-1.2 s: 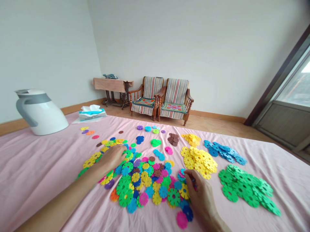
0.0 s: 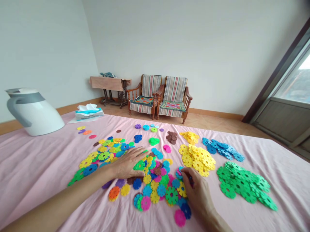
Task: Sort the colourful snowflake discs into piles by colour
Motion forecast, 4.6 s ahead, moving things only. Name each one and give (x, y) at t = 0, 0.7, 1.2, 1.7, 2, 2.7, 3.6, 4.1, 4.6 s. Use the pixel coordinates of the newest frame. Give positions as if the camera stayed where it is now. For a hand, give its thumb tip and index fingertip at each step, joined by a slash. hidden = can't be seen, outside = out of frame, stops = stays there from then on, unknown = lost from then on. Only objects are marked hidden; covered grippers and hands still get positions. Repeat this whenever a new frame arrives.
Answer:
green snowflake disc: (139, 166) (138, 166) (138, 168) (168, 177) (208, 159) hidden hidden hidden hidden
green snowflake disc: hidden hidden hidden (128, 172) (128, 172) (128, 172) (129, 172) (129, 160) (129, 161)
left hand: (144, 178)/(150, 153) (142, 172)/(144, 165) (141, 168)/(143, 166) (170, 178)/(167, 177) (150, 162)/(149, 163) (133, 155)/(131, 157) (127, 178)/(129, 169) (129, 168)/(131, 162) (133, 166)/(133, 161)
right hand: (183, 173)/(180, 174) (183, 173)/(180, 175) (183, 173)/(180, 175) (173, 181)/(171, 183) (213, 161)/(212, 163) (249, 167)/(249, 166) (205, 166)/(203, 165) (204, 166)/(203, 166) (203, 166)/(201, 167)

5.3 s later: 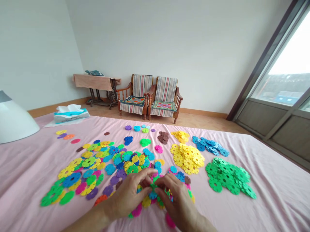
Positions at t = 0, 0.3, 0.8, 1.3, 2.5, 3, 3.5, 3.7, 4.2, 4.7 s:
green snowflake disc: (155, 183) (192, 163) hidden hidden hidden hidden hidden hidden hidden hidden
green snowflake disc: (132, 170) (132, 170) (132, 170) (129, 172) (217, 157) hidden hidden hidden hidden hidden
left hand: (153, 188)/(158, 173) (143, 169)/(145, 163) (129, 156)/(129, 154) (132, 175)/(133, 166) (137, 163)/(138, 160) (124, 151)/(123, 149) (117, 149)/(118, 148) stops
right hand: (158, 189)/(155, 189) (196, 160)/(194, 162) (239, 162)/(240, 162) (196, 162)/(194, 162) (221, 157)/(221, 158) (251, 168)/(251, 166) (145, 173)/(143, 164) (120, 183)/(122, 163) (136, 164)/(133, 163) (129, 162)/(129, 159)

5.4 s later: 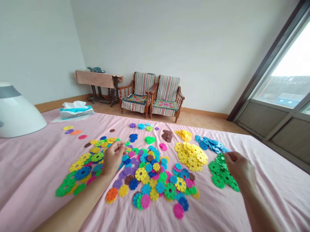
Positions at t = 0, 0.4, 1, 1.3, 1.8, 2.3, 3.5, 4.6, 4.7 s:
green snowflake disc: hidden hidden hidden (134, 151) (180, 149) hidden hidden hidden hidden
left hand: (126, 145)/(126, 144) (126, 145)/(126, 144) (123, 146)/(124, 145) (123, 146)/(124, 145) (124, 146)/(125, 144) (125, 145)/(125, 144) (124, 146)/(125, 145) (71, 189)/(77, 175) unknown
right hand: (224, 154)/(224, 156) (240, 161)/(239, 160) (143, 152)/(141, 148) (135, 153)/(133, 149) (183, 147)/(183, 149) (250, 169)/(249, 170) (146, 155)/(143, 152) (165, 170)/(161, 172) (165, 170)/(160, 172)

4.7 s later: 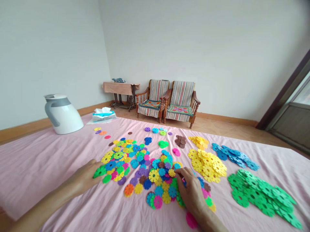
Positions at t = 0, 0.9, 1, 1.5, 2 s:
bunch of mixed-colour snowflake discs: (109, 166) (128, 154) (130, 154) (136, 156) (139, 157)

